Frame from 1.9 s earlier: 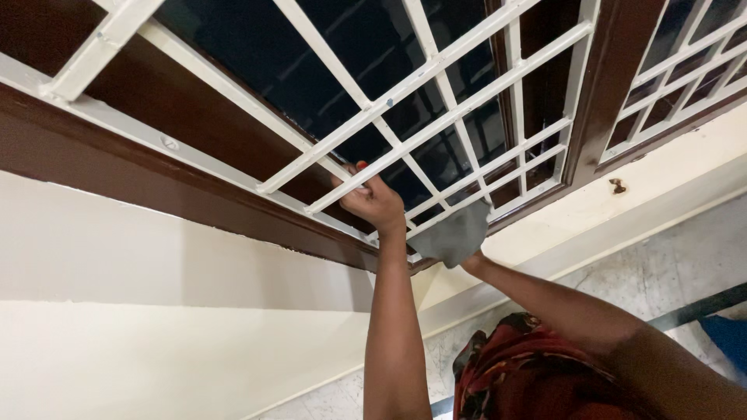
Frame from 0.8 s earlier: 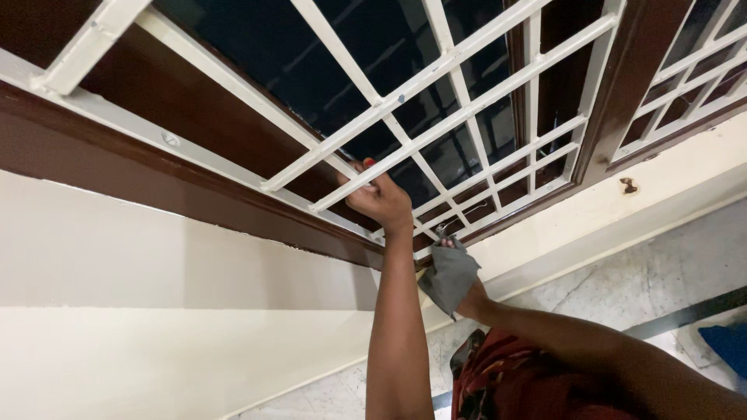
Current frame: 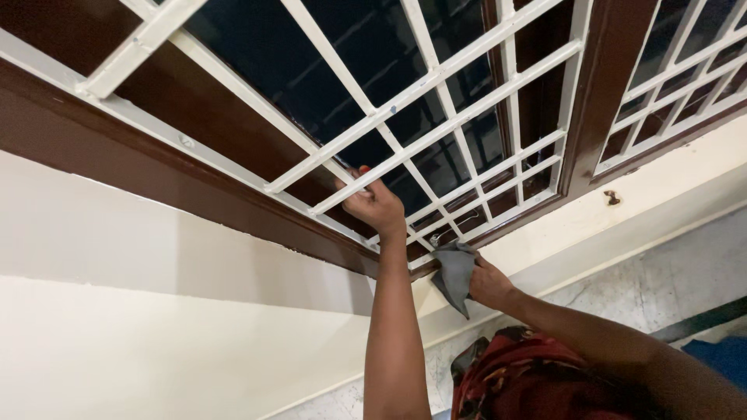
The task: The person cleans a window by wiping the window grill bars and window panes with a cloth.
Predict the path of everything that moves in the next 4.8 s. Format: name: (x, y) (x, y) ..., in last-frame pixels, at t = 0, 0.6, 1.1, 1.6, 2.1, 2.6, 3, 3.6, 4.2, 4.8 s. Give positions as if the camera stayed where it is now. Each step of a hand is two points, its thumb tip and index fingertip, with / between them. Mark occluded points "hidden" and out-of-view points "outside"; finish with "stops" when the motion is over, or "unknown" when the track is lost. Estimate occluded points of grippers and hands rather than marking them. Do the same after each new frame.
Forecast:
grey cleaning cloth: (455, 273) (473, 270) (519, 239) (493, 232) (520, 207) (554, 212) (552, 208) (510, 246) (464, 284) (411, 292)
left hand: (365, 169)/(359, 169) (365, 168)/(363, 174) (367, 170)/(366, 174) (365, 171)/(363, 174) (366, 168)/(363, 174) (367, 165)/(365, 167) (370, 167)/(363, 169) (443, 239)/(404, 227) (454, 288)/(450, 286) (412, 309)/(380, 293)
right hand: (475, 292)/(468, 278) (488, 281)/(482, 266) (504, 258)/(503, 231) (494, 245)/(490, 227) (512, 222)/(512, 212) (564, 228)/(554, 205) (586, 218)/(554, 197) (476, 262)/(491, 224) (485, 269)/(469, 261) (518, 256)/(504, 254)

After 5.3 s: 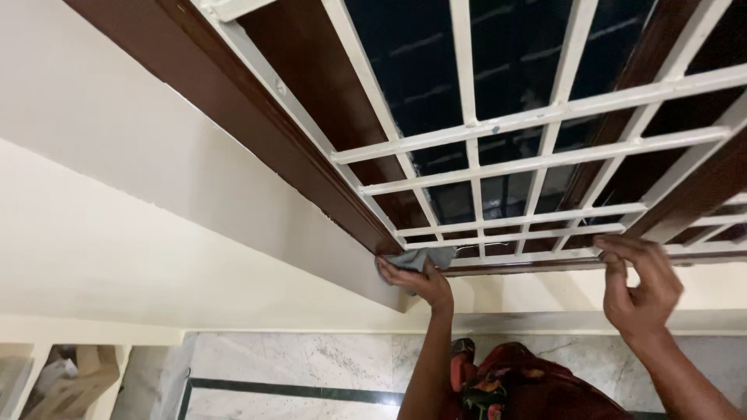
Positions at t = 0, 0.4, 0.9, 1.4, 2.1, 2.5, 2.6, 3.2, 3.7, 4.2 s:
grey cleaning cloth: (418, 259) (424, 267) (428, 262) (365, 214) (401, 250) (432, 246) (433, 267) (432, 213) (442, 230) (429, 195)
left hand: (424, 261)/(382, 259) (433, 273)/(395, 266) (439, 266)/(400, 259) (371, 203)/(324, 211) (378, 236)/(352, 226) (390, 254)/(388, 233) (390, 261)/(385, 241) (431, 225)/(423, 201) (416, 236)/(407, 231) (412, 188)/(403, 175)
right hand: (613, 249)/(603, 244) (647, 202)/(658, 175) (626, 202)/(633, 182) (616, 202)/(622, 185) (609, 198)/(617, 180) (609, 201)/(615, 182) (609, 199)/(616, 182) (613, 202)/(614, 183) (610, 207)/(611, 191) (623, 199)/(616, 190)

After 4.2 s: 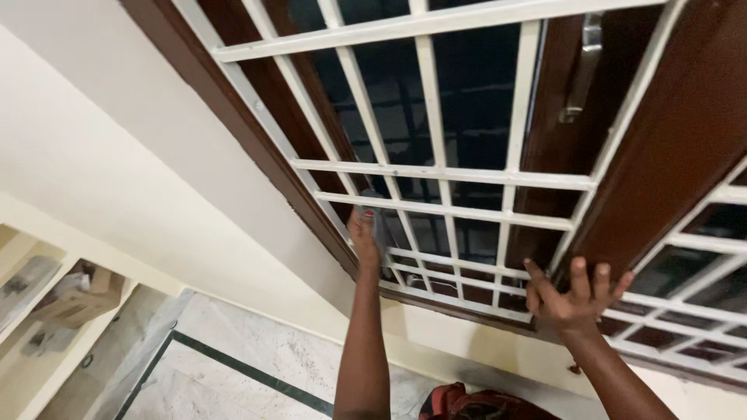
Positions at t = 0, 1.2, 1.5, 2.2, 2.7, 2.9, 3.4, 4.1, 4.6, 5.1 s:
grey cleaning cloth: (378, 224) (398, 218) (401, 238) (429, 246) (444, 230) (452, 249) (434, 233) (352, 164) (356, 206) (379, 189)
left hand: (363, 213)/(363, 201) (391, 214)/(387, 204) (394, 216)/(391, 236) (445, 267)/(440, 228) (442, 235)/(442, 241) (443, 251)/(446, 244) (413, 242)/(416, 225) (353, 189)/(339, 167) (370, 227)/(347, 199) (395, 185)/(387, 184)
right hand: (535, 275)/(530, 265) (471, 245)/(463, 234) (471, 244)/(475, 240) (481, 236)/(492, 215) (484, 231)/(471, 227) (485, 232)/(472, 233) (477, 235)/(475, 236) (482, 252)/(486, 241) (481, 225)/(513, 196) (448, 220)/(461, 197)

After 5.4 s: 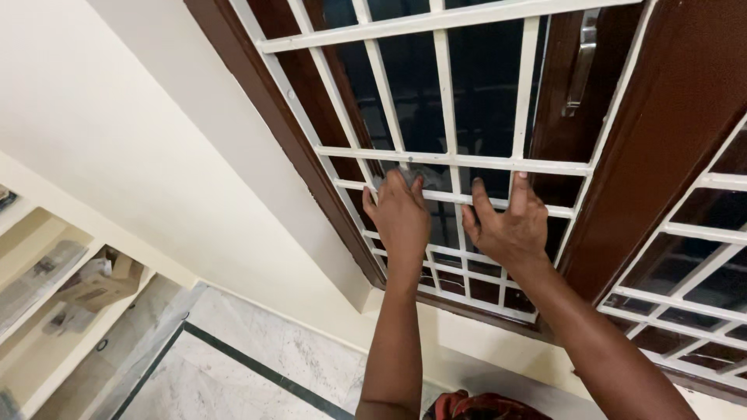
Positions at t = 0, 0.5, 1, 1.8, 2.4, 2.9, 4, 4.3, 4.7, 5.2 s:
grey cleaning cloth: (404, 178) (437, 223) (447, 260) (492, 275) (392, 223) (412, 192) (364, 206) (343, 208) (386, 198) (366, 203)
left hand: (416, 180)/(407, 183) (429, 256)/(429, 230) (407, 249)/(418, 243) (431, 254)/(433, 262) (419, 232)/(391, 210) (408, 177)/(411, 191) (390, 194)/(350, 171) (365, 170)/(369, 163) (376, 195)/(367, 184) (408, 181)/(408, 170)
right hand: (467, 204)/(479, 184) (461, 246)/(459, 234) (481, 243)/(489, 225) (473, 254)/(461, 242) (511, 191)/(518, 190) (505, 194)/(511, 194) (507, 195)/(508, 197) (511, 198)/(510, 198) stops

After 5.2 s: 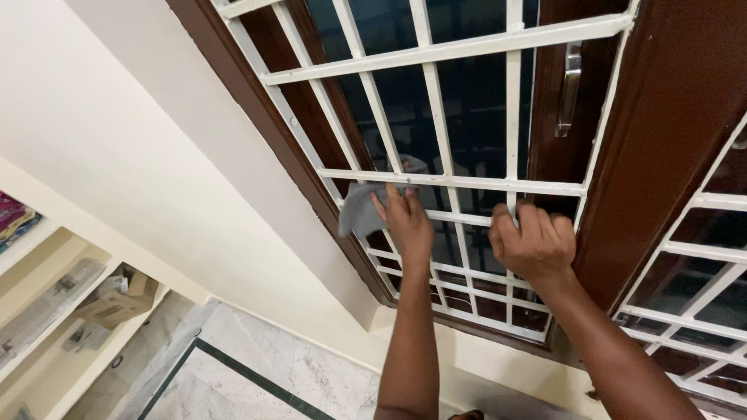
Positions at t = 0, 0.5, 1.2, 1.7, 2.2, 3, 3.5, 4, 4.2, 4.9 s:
grey cleaning cloth: (363, 209) (450, 239) (460, 230) (467, 233) (518, 217) (494, 226) (477, 223) (544, 132) (551, 149) (289, 268)
left hand: (405, 189)/(406, 178) (451, 233)/(438, 200) (461, 190)/(460, 198) (468, 238)/(456, 202) (525, 208)/(510, 204) (525, 226)/(484, 199) (483, 225)/(450, 204) (530, 83)/(545, 88) (541, 100)/(550, 121) (283, 320)/(237, 323)
right hand: (507, 210)/(508, 214) (501, 211)/(502, 208) (498, 214)/(501, 214) (507, 230)/(513, 228) (530, 248)/(526, 259) (549, 263)/(552, 270) (560, 254)/(555, 257) (564, 261)/(557, 266) (584, 236)/(585, 232) (603, 219)/(586, 206)

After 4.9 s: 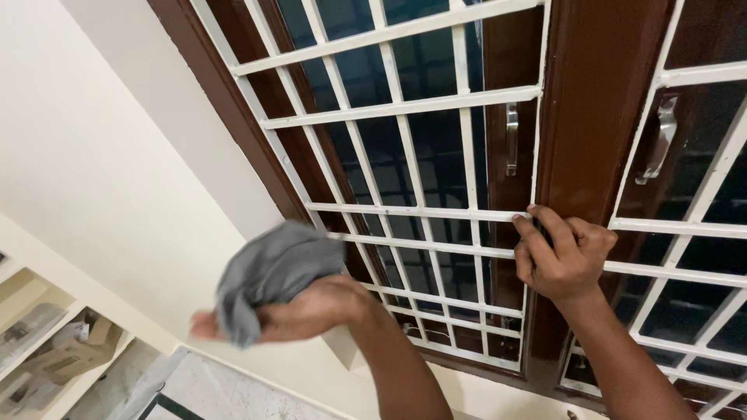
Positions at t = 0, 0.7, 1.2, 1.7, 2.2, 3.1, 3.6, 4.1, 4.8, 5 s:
grey cleaning cloth: (274, 271) (426, 158) (411, 186) (365, 178) (382, 194) (365, 193) (359, 202) (339, 199) (380, 189) (390, 197)
left hand: (267, 314)/(225, 319) (408, 130)/(421, 125) (394, 191)/(394, 172) (371, 188)/(368, 171) (384, 187)/(383, 182) (355, 167)/(338, 138) (354, 176)/(361, 159) (336, 194)/(322, 168) (372, 149)/(381, 136) (376, 167)/(381, 151)
right hand: (535, 232)/(521, 222) (539, 235)/(526, 225) (534, 236)/(523, 228) (534, 235)/(529, 229) (488, 270)/(484, 260) (406, 168)/(423, 158) (415, 159)/(406, 173) (397, 172)/(406, 171) (390, 172)/(401, 166) (394, 174)/(406, 165)

